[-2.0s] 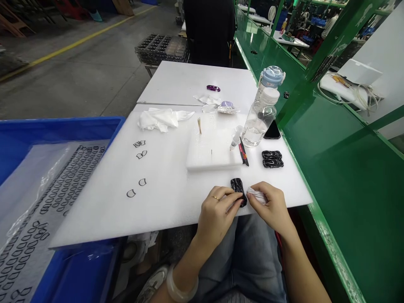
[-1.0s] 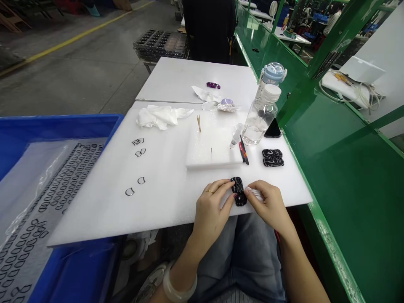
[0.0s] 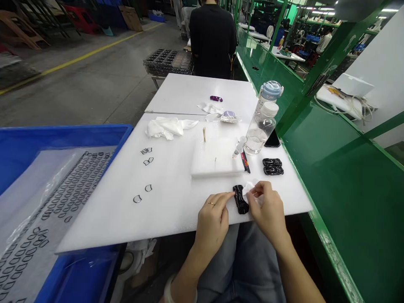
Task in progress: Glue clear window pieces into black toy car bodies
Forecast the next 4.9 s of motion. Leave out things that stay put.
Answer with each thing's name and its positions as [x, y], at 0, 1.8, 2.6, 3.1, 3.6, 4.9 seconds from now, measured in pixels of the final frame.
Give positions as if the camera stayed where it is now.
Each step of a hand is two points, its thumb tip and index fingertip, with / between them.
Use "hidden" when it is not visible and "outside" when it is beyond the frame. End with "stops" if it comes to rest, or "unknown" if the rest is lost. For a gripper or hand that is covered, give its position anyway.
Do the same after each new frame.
black toy car body: [241, 199] hidden hidden [341, 247] stops
black toy car body: [273, 172] hidden hidden [268, 182] [244, 205] [244, 203]
small white wiping cloth: [249, 190] [265, 172] stops
clear glue syringe: [239, 149] [239, 149] [239, 149] [239, 149] [240, 151] [279, 192]
left hand: [220, 206]/[235, 193] [222, 205]/[233, 203] unknown
right hand: [252, 193]/[257, 190] [301, 142]/[298, 145] unknown

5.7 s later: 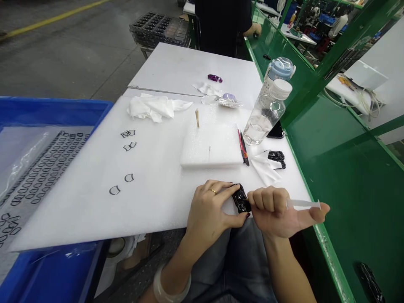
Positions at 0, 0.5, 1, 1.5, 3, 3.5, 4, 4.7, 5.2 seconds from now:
small white wiping cloth: [266, 167] [266, 167] [266, 167] [266, 167] [259, 158] [266, 174] [278, 179] [317, 183] [299, 196]
clear glue syringe: [290, 203] [294, 205] [291, 220] [284, 219] [246, 140] stops
clear black-edged window piece: [114, 190] [114, 190] [114, 190] [114, 190] [114, 190] [114, 193] [107, 196] [146, 196] [185, 197]
left hand: [241, 210]/[240, 186] [241, 210]/[241, 187] [243, 211]/[239, 187] [244, 211]/[240, 187] [236, 220]/[233, 193] [104, 193]/[122, 188] [93, 201]/[112, 195] unknown
right hand: [332, 207]/[283, 214] [335, 214]/[284, 216] [341, 238]/[284, 229] [337, 231]/[286, 230] [255, 165]/[259, 169] [272, 164]/[275, 170] [290, 166]/[294, 180] [343, 173]/[335, 176] [296, 186]/[304, 195]

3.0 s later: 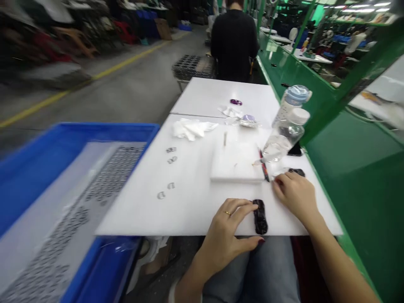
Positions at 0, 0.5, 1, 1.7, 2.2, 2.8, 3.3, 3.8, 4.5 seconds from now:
small white wiping cloth: [278, 174] [285, 190] [298, 196] [343, 203] [322, 214] [263, 218] [278, 213] [283, 220] [282, 220]
clear black-edged window piece: [161, 195] [159, 197] [156, 199] [187, 202] [221, 204] [250, 217] [253, 218] [264, 223] [261, 219]
left hand: [258, 232]/[255, 206] [155, 197]/[165, 194] [147, 202]/[159, 199] unknown
right hand: [274, 180]/[279, 185] [291, 180]/[295, 186] [310, 184]/[315, 198] [372, 195]/[362, 197] [318, 204]/[327, 214] [264, 224]/[257, 216] [276, 218]/[274, 217] [273, 214]/[273, 218] [271, 214]/[272, 217]

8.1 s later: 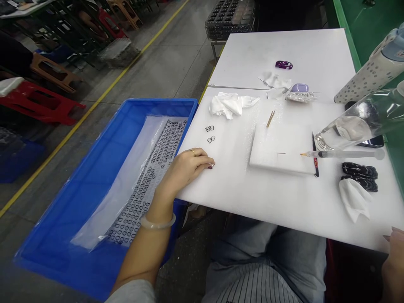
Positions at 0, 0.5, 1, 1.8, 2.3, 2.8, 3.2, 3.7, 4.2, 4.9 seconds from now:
black toy car body: [362, 183] [362, 183] [362, 183] [362, 183] [360, 187] outside [306, 203] [308, 208] stops
clear glue syringe: [344, 154] [344, 154] [344, 154] [344, 154] [344, 154] [344, 154] [343, 159] [366, 198] outside [400, 231]
clear black-edged window piece: [211, 164] [205, 145] stops
left hand: [211, 163]/[214, 165] [202, 153]/[205, 149] unknown

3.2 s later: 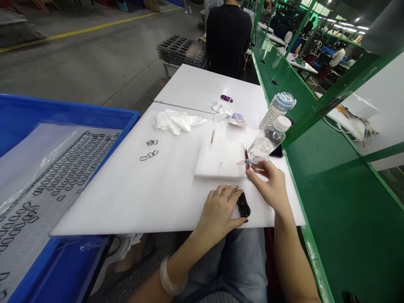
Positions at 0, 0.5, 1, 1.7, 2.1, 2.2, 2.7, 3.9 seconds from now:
clear glue syringe: [252, 162] [263, 185] [280, 198] [278, 203] [280, 209] [282, 210] [282, 210] [280, 172]
right hand: [246, 173]/[248, 168] [269, 189]/[260, 187] [308, 194]/[277, 212] [308, 200]/[275, 214] [313, 214]/[275, 220] [316, 217]/[276, 221] [317, 215]/[278, 221] [306, 171]/[268, 182]

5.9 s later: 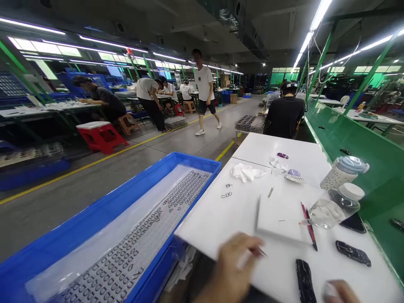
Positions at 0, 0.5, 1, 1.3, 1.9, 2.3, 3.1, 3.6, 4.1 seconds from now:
small white wiping cloth: hidden outside outside [309, 298] outside outside outside outside [372, 282]
clear black-edged window piece: [260, 251] [306, 293] [300, 286] [300, 290] [305, 289] [312, 294] [308, 288] [308, 289] [309, 285]
left hand: [247, 245]/[256, 239] [310, 295]/[312, 289] [297, 286]/[302, 287] [301, 289]/[301, 288] [302, 289]/[306, 285] [310, 294]/[314, 291] [300, 284]/[303, 276] [301, 287]/[302, 270] [278, 264]/[283, 266]

